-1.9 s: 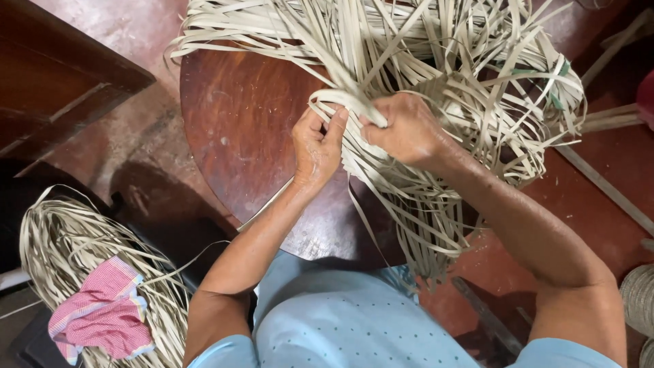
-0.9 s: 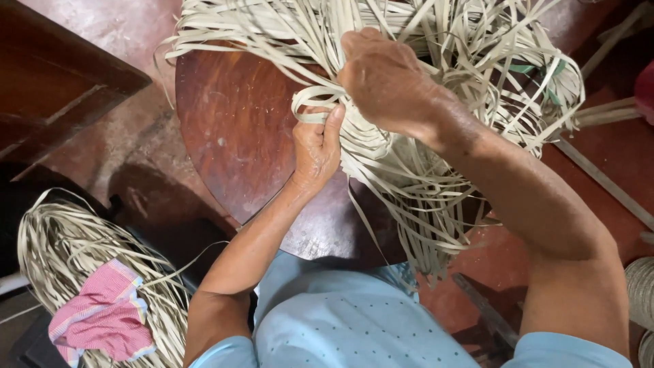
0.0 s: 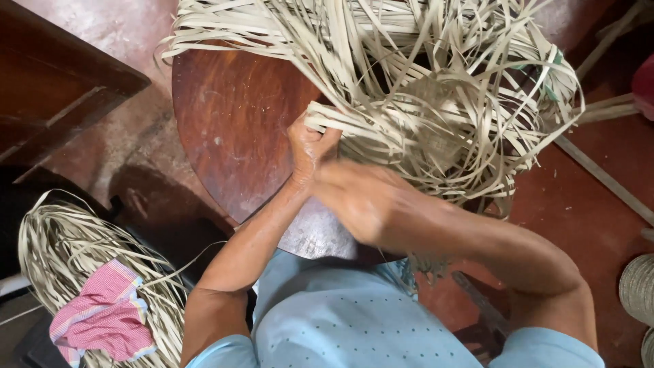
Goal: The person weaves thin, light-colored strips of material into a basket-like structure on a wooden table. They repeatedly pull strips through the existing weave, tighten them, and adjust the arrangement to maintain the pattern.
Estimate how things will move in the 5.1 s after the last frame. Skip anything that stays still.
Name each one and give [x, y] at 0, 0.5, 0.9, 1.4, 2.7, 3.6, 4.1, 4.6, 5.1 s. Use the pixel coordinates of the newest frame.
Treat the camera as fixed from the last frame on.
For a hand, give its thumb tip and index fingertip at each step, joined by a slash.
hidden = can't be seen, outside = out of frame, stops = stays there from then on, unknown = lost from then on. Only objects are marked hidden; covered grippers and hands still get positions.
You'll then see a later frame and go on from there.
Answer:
woven palm piece with long loose strands: [396, 138] [387, 131] stops
long pale palm strip: hidden hidden hidden hidden [207, 47] [264, 168] [321, 169] [269, 148] [273, 134]
left hand: [342, 115]/[342, 118] [321, 95]/[327, 92] [175, 5]/[178, 8] [269, 61]/[273, 65] [45, 118]/[60, 112] [197, 108]/[204, 119] [280, 168]/[293, 140] [199, 90]/[216, 94] [306, 132]/[307, 131]
right hand: [318, 195]/[315, 191] [368, 152]/[391, 158] [364, 153]/[385, 163] [366, 149]/[379, 164] [335, 107]/[337, 84] [335, 192]/[345, 201] [364, 171]/[373, 185] [438, 228]/[433, 201] [338, 182]/[343, 200]

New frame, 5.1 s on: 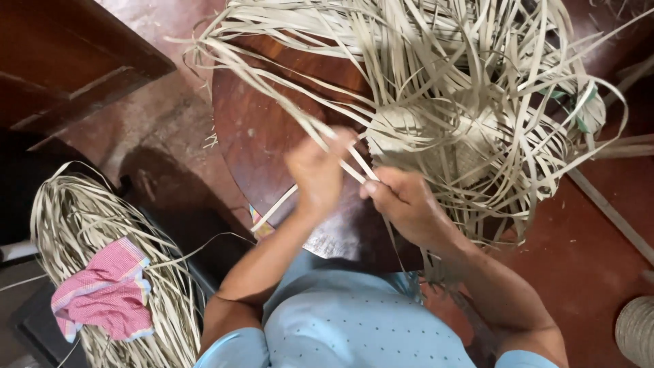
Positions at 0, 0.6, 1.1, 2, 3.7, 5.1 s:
long pale palm strip: [312, 131] [305, 150] [300, 83] [334, 93] [263, 151] [269, 152]
left hand: [343, 133]/[344, 132] [192, 39]/[193, 54] [153, 33]/[94, 33] [302, 141]/[306, 141] [345, 135]/[347, 140] [357, 122]/[354, 135]
right hand: [370, 185]/[372, 204] [438, 244]/[459, 257] [479, 187]/[472, 208] [482, 25]/outside unknown

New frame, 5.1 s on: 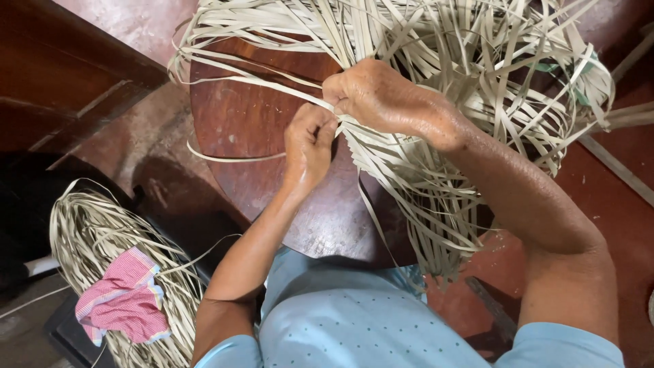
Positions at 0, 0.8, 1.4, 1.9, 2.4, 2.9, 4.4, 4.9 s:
woven palm piece with long loose strands: [390, 141] [395, 147] [394, 146] [395, 147] [394, 155] [397, 143] [394, 150] [398, 142]
long pale palm strip: [245, 159] [248, 137] [250, 137] [250, 131] [252, 136] [251, 131] [251, 153] [251, 153]
left hand: [333, 121]/[330, 134] [340, 120]/[342, 134] [341, 118]/[343, 127] [346, 111]/[350, 117] [342, 111]/[340, 131] [347, 114]/[335, 137] [346, 111]/[342, 125] [351, 105]/[339, 126]
right hand: [350, 100]/[356, 115] [355, 129]/[361, 133] [356, 117]/[362, 123] [360, 124]/[367, 131] [362, 127]/[364, 138] [334, 98]/[340, 114] [370, 130]/[377, 130] [346, 97]/[333, 108]

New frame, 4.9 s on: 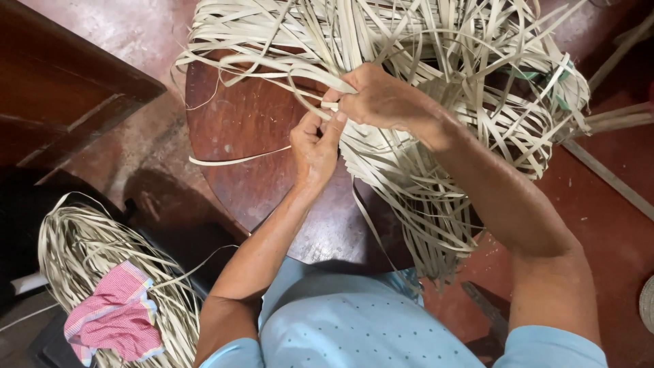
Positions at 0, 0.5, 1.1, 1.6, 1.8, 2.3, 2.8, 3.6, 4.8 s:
woven palm piece with long loose strands: [388, 146] [390, 148] [393, 159] [404, 132] [388, 131] stops
long pale palm strip: hidden hidden hidden hidden hidden hidden hidden [596, 36] [313, 158]
left hand: [342, 113]/[331, 134] [337, 112]/[323, 145] [350, 114]/[347, 130] [342, 119]/[339, 131] [341, 116]/[340, 123] [146, 54]/[145, 46] [227, 47]/[223, 71] [284, 53]/[283, 62] [329, 169]/[321, 162]
right hand: [337, 106]/[324, 117] [360, 76]/[363, 86] [358, 137]/[363, 128] [321, 136]/[336, 120] [366, 161]/[381, 160] [378, 161]/[382, 167] [422, 113]/[462, 50] [580, 110]/outside [337, 161]/[334, 162]

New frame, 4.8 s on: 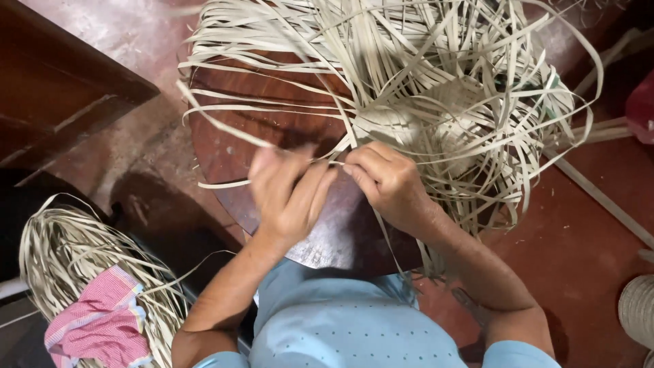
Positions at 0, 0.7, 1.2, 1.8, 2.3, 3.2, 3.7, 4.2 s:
long pale palm strip: [322, 160] [313, 155] [300, 157] [280, 164] [248, 87] [265, 152] [303, 202] [309, 194]
left hand: [338, 171]/[331, 164] [202, 95]/[205, 111] [270, 98]/[265, 105] [144, 76]/[139, 89] [40, 85]/[45, 103] [304, 126]/[296, 129] [8, 135]/[6, 150] [227, 160]/[233, 160]
right hand: [344, 164]/[341, 165] [526, 159]/[531, 167] [367, 189]/[373, 210] [427, 218]/[433, 235] [472, 171]/[464, 187] [301, 180]/[304, 142] [629, 245]/[553, 247] [397, 82]/[373, 94]

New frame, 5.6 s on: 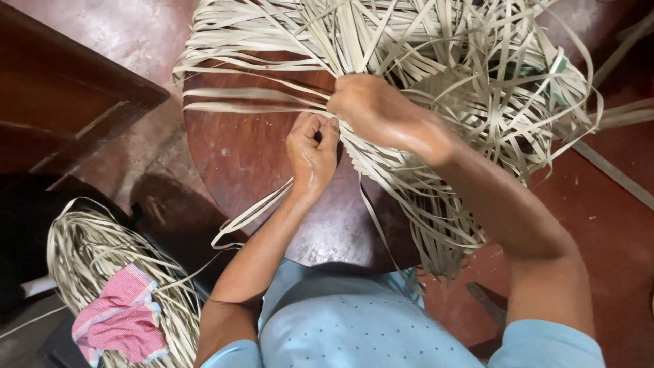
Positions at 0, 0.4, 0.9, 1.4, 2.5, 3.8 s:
woven palm piece with long loose strands: [393, 151] [390, 146] [388, 139] [391, 147] stops
long pale palm strip: [255, 210] [256, 211] [247, 211] [243, 168] [249, 144] [236, 139]
left hand: [333, 122]/[332, 135] [329, 120]/[321, 142] [334, 115]/[327, 134] [335, 119]/[325, 137] [336, 119]/[333, 136] [337, 104]/[335, 119]
right hand: [342, 105]/[337, 114] [338, 103]/[345, 117] [335, 101]/[346, 110] [340, 126]/[352, 132] [339, 107]/[354, 121] [363, 81]/[369, 111]

